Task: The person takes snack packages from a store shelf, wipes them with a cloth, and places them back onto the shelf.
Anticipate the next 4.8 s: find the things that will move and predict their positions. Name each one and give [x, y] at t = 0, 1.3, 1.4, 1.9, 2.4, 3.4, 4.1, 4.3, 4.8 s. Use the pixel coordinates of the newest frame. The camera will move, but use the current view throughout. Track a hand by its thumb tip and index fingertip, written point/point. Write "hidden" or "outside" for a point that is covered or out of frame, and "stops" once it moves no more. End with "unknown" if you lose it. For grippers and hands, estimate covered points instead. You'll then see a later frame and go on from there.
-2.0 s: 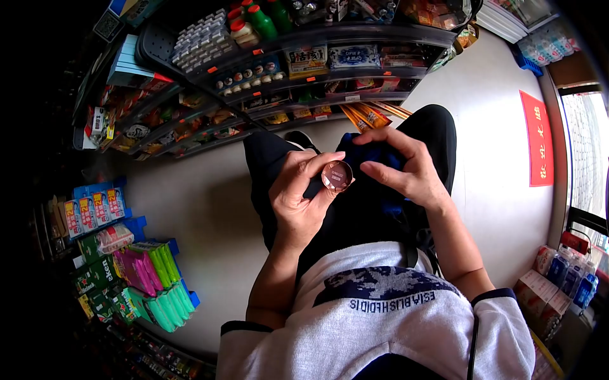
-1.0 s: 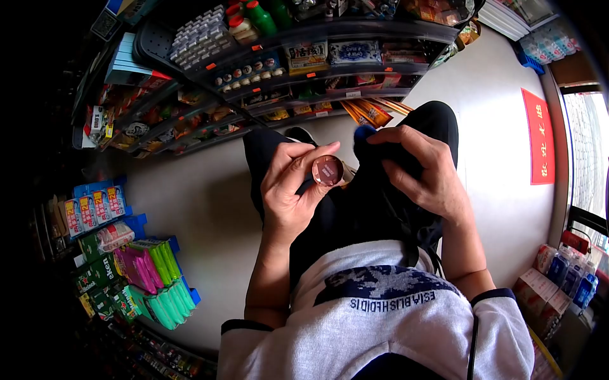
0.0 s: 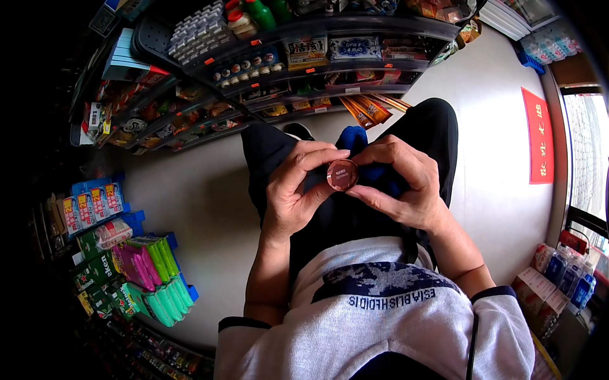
blue cloth: [369, 163] [354, 154] [355, 149] [358, 149] [382, 129] [373, 202] [365, 136] [365, 135] [369, 156]
brown cone snack: [342, 175] [328, 162] [328, 158] [331, 158] [330, 158] [349, 173] [325, 163] [326, 162] [336, 147]
left hand: [347, 184]/[340, 154] [339, 170]/[331, 145] [338, 167]/[332, 140] [332, 162]/[334, 135] [338, 170]/[329, 141] [355, 189]/[354, 152] [342, 171]/[330, 146] [340, 170]/[332, 147] [337, 154]/[339, 136]
right hand: [353, 193]/[361, 163] [362, 188]/[354, 154] [364, 184]/[356, 153] [362, 176]/[352, 152] [394, 142]/[386, 123] [363, 154]/[341, 152] [354, 172]/[354, 147] [357, 173]/[357, 154] [367, 157]/[364, 150]

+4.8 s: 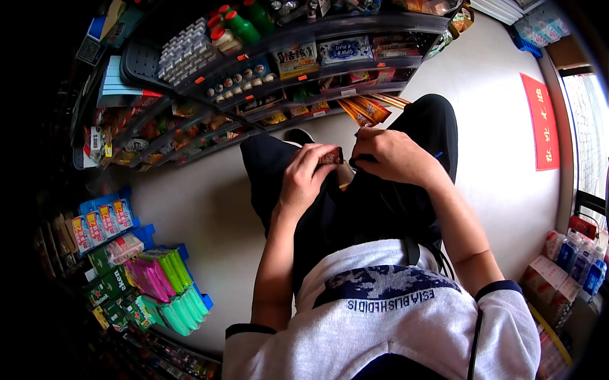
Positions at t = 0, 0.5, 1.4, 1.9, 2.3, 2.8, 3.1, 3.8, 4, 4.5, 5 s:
blue cloth: [364, 163] [361, 146] [362, 143] [362, 142] [361, 142] [361, 140] [363, 138] [371, 119] [373, 138] [363, 154] [365, 160]
brown cone snack: [330, 157] [326, 97] hidden hidden hidden hidden hidden hidden hidden hidden hidden
brown cone snack: hidden hidden hidden hidden hidden hidden [325, 103] [354, 169] [351, 202] [335, 216] [348, 229]
brown cone snack: hidden hidden hidden hidden hidden hidden [309, 93] [332, 130] [330, 156] [326, 175] [324, 177]
blue cone snack: hidden hidden hidden hidden hidden hidden [316, 91] [351, 141] [354, 170] [359, 191] [362, 213]
left hand: [333, 164]/[332, 146] [328, 98]/[329, 97] [336, 80]/[331, 82] [339, 75]/[326, 75] [342, 78]/[328, 75] [326, 82]/[324, 83] [316, 93]/[318, 98] [335, 144]/[350, 136] [328, 179]/[346, 161] [329, 197]/[342, 171] [345, 214]/[353, 193]
right hand: [362, 166]/[359, 158] [357, 127]/[359, 131] [358, 128]/[358, 132] [359, 127]/[359, 133] [358, 128]/[359, 133] [359, 126]/[359, 131] [360, 123]/[360, 128] [373, 141]/[374, 121] [374, 150]/[373, 134] [376, 195]/[361, 182] [375, 209]/[365, 190]

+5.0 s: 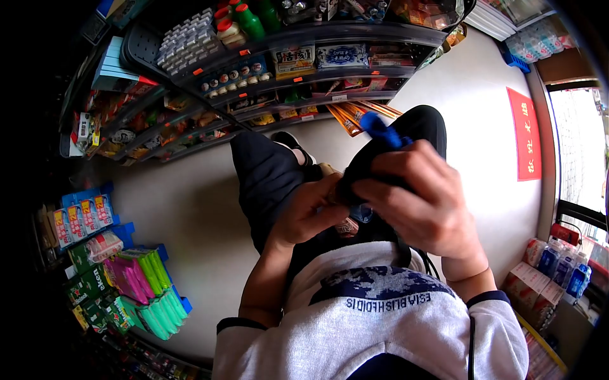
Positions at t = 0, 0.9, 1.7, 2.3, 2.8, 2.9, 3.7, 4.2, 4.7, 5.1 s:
blue cloth: [373, 157] [390, 155] [366, 142] [350, 154] [354, 149] [354, 150] [380, 143] [375, 157] [378, 158] [365, 145]
brown cone snack: [346, 226] [350, 211] [349, 210] [342, 188] [339, 175] [343, 173] [361, 146] [350, 150] [356, 148] [342, 161]
brown cone snack: [326, 174] [324, 179] [320, 148] [307, 140] [288, 142] [290, 140] [294, 149] [308, 147] [314, 163] [315, 160]
blue cone snack: [361, 211] [351, 192] [340, 155] [331, 140] [310, 137] [312, 136] [315, 154] [334, 164] [328, 168] [329, 178]
left hand: [344, 211]/[351, 191] [338, 200]/[338, 182] [326, 163]/[339, 144] [312, 145]/[328, 138] [303, 148]/[315, 144] [305, 147]/[318, 142] [336, 165]/[331, 160] [319, 165]/[316, 119] [294, 147]/[316, 127] [337, 159]/[338, 145]
right hand: [379, 204]/[373, 185] [401, 178]/[400, 164] [361, 176]/[361, 155] [351, 178]/[349, 161] [343, 194]/[346, 162] [349, 190]/[351, 161] [361, 168]/[374, 139] [350, 172]/[363, 143] [353, 171]/[367, 141] [343, 184]/[359, 147]

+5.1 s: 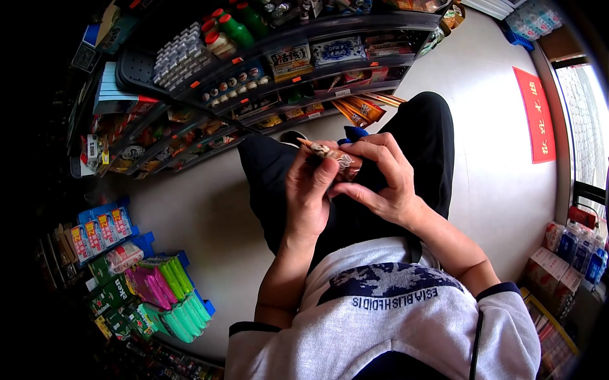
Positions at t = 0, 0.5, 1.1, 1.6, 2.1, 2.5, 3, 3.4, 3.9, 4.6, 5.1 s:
blue cloth: [360, 142] [351, 157] [359, 135] [348, 154] [360, 133] [350, 156] [363, 130] [362, 132] [353, 160] [358, 154] [362, 162]
brown cone snack: [337, 161] [340, 144] [345, 166] [336, 139] [350, 169] [335, 143] [347, 172] [331, 156] [319, 147] [321, 149] [335, 152]
brown cone snack: [311, 162] [313, 159] [315, 170] [303, 164] [316, 172] [311, 167] [313, 174] [303, 164] [296, 158] [296, 160] [309, 162]
blue cone snack: [327, 178] [329, 189] [332, 199] [326, 192] [336, 199] [333, 202] [328, 206] [324, 194] [318, 182] [322, 178] [330, 191]
left hand: [330, 160]/[333, 145] [331, 152]/[334, 140] [336, 168]/[337, 161] [320, 157]/[330, 150] [332, 174]/[344, 168] [329, 166]/[339, 162] [334, 176]/[348, 173] [317, 156]/[332, 161] [305, 146]/[322, 136] [306, 148]/[321, 144] [329, 155]/[331, 151]
right hand: [341, 183]/[353, 145] [359, 185]/[355, 172] [356, 138]/[353, 125] [351, 176]/[344, 162] [354, 134]/[353, 121] [356, 180]/[350, 166] [358, 136]/[359, 119] [357, 140]/[357, 125] [356, 176]/[351, 166] [356, 171]/[357, 154] [342, 178]/[349, 152]

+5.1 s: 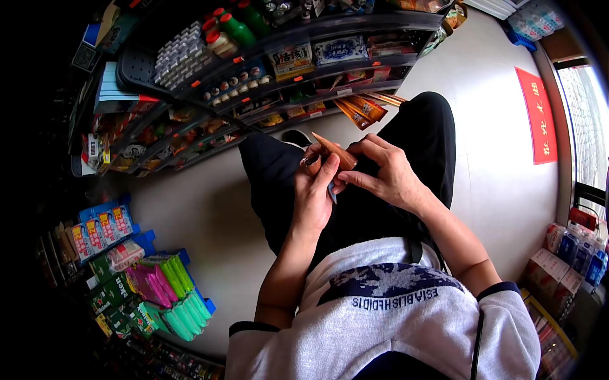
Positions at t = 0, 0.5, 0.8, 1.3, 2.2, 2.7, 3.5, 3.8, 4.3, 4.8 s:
blue cloth: [364, 163] [371, 151] [367, 153] [368, 144] [376, 116] [368, 138] [361, 139] [352, 145] [349, 137] [358, 151]
brown cone snack: [337, 153] [323, 105] hidden hidden hidden hidden hidden hidden hidden hidden
brown cone snack: [310, 162] [306, 110] hidden hidden [340, 142] [329, 174] [329, 186] [318, 177] [307, 149] hidden
blue cone snack: [331, 192] [318, 119] [320, 97] hidden hidden hidden hidden hidden [337, 179] [325, 129]
brown cone snack: hidden hidden hidden hidden [358, 116] [353, 143] [335, 147] [327, 149] [322, 126] [317, 104]
left hand: [331, 156]/[333, 152] [317, 100]/[317, 104] [318, 80]/[319, 85] [334, 89]/[329, 85] [360, 137]/[354, 129] [359, 159]/[342, 143] [343, 158]/[335, 143] [324, 149]/[320, 136] [330, 135]/[328, 122] [327, 103]/[324, 108]
right hand: [344, 179]/[350, 153] [361, 128]/[361, 133] [361, 129]/[361, 136] [362, 124]/[362, 130] [360, 120]/[361, 102] [357, 166]/[360, 138] [370, 162]/[357, 137] [362, 174]/[355, 155] [342, 158]/[342, 116] [353, 153]/[346, 139]

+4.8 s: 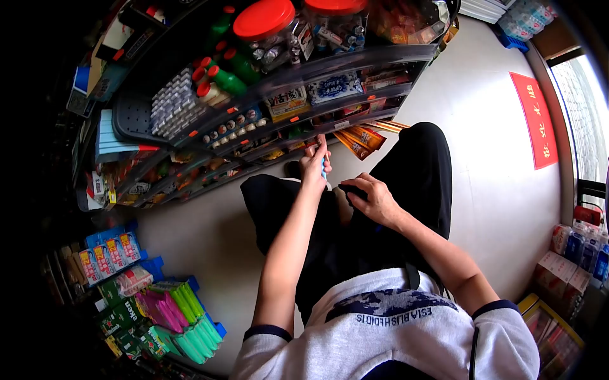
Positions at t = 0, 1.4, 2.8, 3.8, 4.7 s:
blue cloth: [356, 196] [344, 170] [336, 205] [342, 208] [338, 210]
brown cone snack: hidden hidden [320, 198] [322, 207] [290, 197]
blue cone snack: [324, 170] hidden hidden [298, 204] [311, 199]
left hand: [325, 144]/[322, 148] [321, 155]/[342, 154] [300, 199]/[331, 189] [334, 210]/[328, 193] [270, 193]/[290, 183]
right hand: [352, 198]/[344, 185] [345, 184]/[342, 169] [334, 226]/[333, 209] [356, 223]/[343, 209] [344, 230]/[332, 218]

